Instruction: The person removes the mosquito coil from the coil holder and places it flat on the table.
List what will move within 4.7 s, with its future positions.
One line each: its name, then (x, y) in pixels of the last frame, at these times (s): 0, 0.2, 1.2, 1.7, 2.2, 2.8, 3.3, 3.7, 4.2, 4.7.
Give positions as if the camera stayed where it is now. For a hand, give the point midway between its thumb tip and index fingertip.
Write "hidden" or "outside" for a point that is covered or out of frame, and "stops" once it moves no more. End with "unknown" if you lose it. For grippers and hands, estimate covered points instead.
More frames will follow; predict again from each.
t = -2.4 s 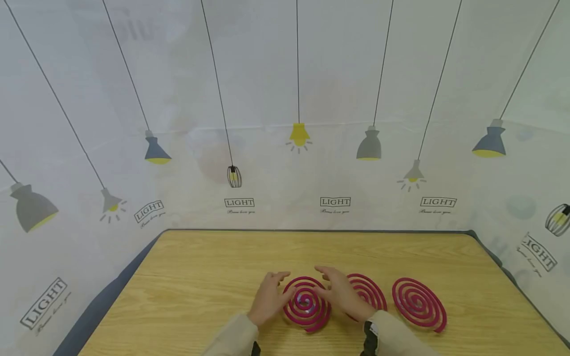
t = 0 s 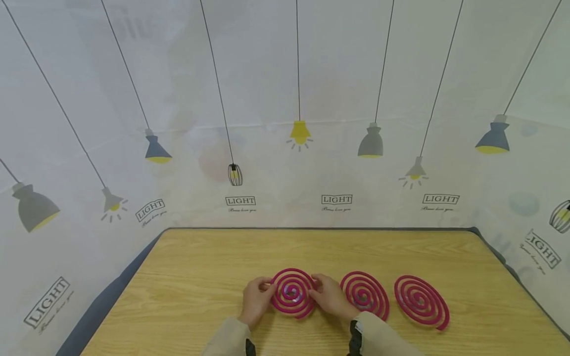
magenta spiral mosquito coil: (293, 293) (292, 292) (293, 289) (293, 289) (293, 287) (294, 281) (295, 271) (293, 262) stops
left hand: (277, 278) (276, 277) (275, 277) (275, 276) (274, 274) (276, 269) (277, 262) (274, 255) stops
right hand: (309, 278) (308, 277) (308, 273) (307, 272) (307, 271) (311, 263) (313, 255) (310, 247) stops

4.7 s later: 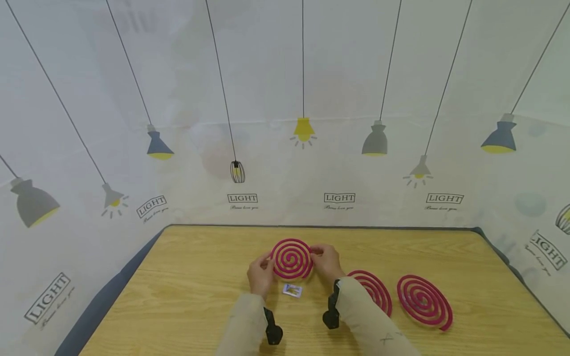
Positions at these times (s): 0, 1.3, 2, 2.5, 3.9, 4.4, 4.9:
left hand: (273, 252) (276, 260) (277, 262) (277, 263) (294, 246) (318, 260) (340, 275)
right hand: (310, 248) (312, 257) (312, 258) (312, 257) (334, 246) (358, 253) (368, 262)

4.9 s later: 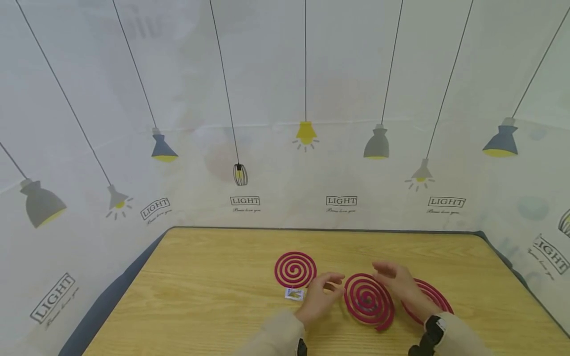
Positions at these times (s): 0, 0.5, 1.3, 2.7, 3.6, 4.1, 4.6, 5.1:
magenta spiral mosquito coil: (368, 301) (368, 301) (361, 302) (347, 297) (342, 296) (342, 294) (342, 290) (345, 285)
small metal coil holder: (367, 303) (367, 303) (361, 303) (348, 300) (343, 299) stops
left hand: (342, 278) (347, 284) (340, 288) (326, 285) (322, 279) (322, 277) (322, 273) (326, 271)
right hand: (370, 265) (367, 270) (365, 274) (360, 281) (356, 278) (356, 278) (356, 274) (360, 269)

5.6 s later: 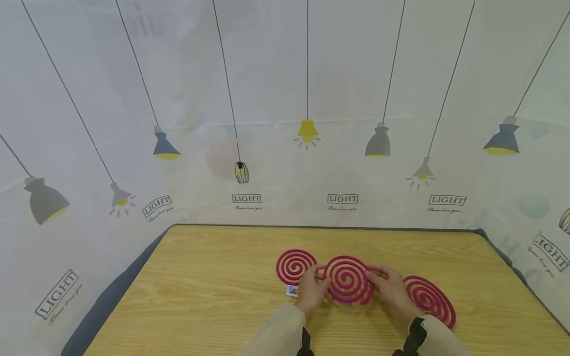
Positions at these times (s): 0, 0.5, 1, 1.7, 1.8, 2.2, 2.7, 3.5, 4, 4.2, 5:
magenta spiral mosquito coil: (347, 279) (345, 275) (341, 270) (343, 264) (343, 264) (343, 268) stops
left hand: (328, 267) (325, 265) (321, 259) (322, 257) (323, 257) (323, 260) (322, 263) (324, 267) stops

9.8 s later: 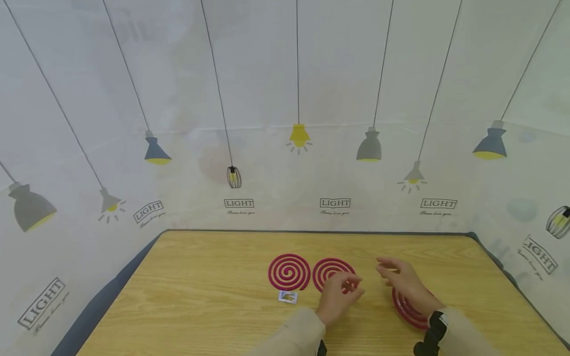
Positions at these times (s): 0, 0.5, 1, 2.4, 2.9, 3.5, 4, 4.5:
magenta spiral mosquito coil: (418, 307) (418, 307) (418, 307) (417, 306) (409, 306) (400, 304) (391, 303) (388, 305)
small metal coil holder: (418, 307) (418, 307) (418, 307) (416, 307) (408, 307) (399, 305) (390, 304) (386, 306)
left hand: (360, 280) (379, 287) (386, 287) (389, 292) (383, 291) (373, 289) (365, 287) (364, 288)
right hand: (373, 259) (398, 260) (414, 267) (421, 286) (416, 285) (408, 285) (400, 285) (398, 285)

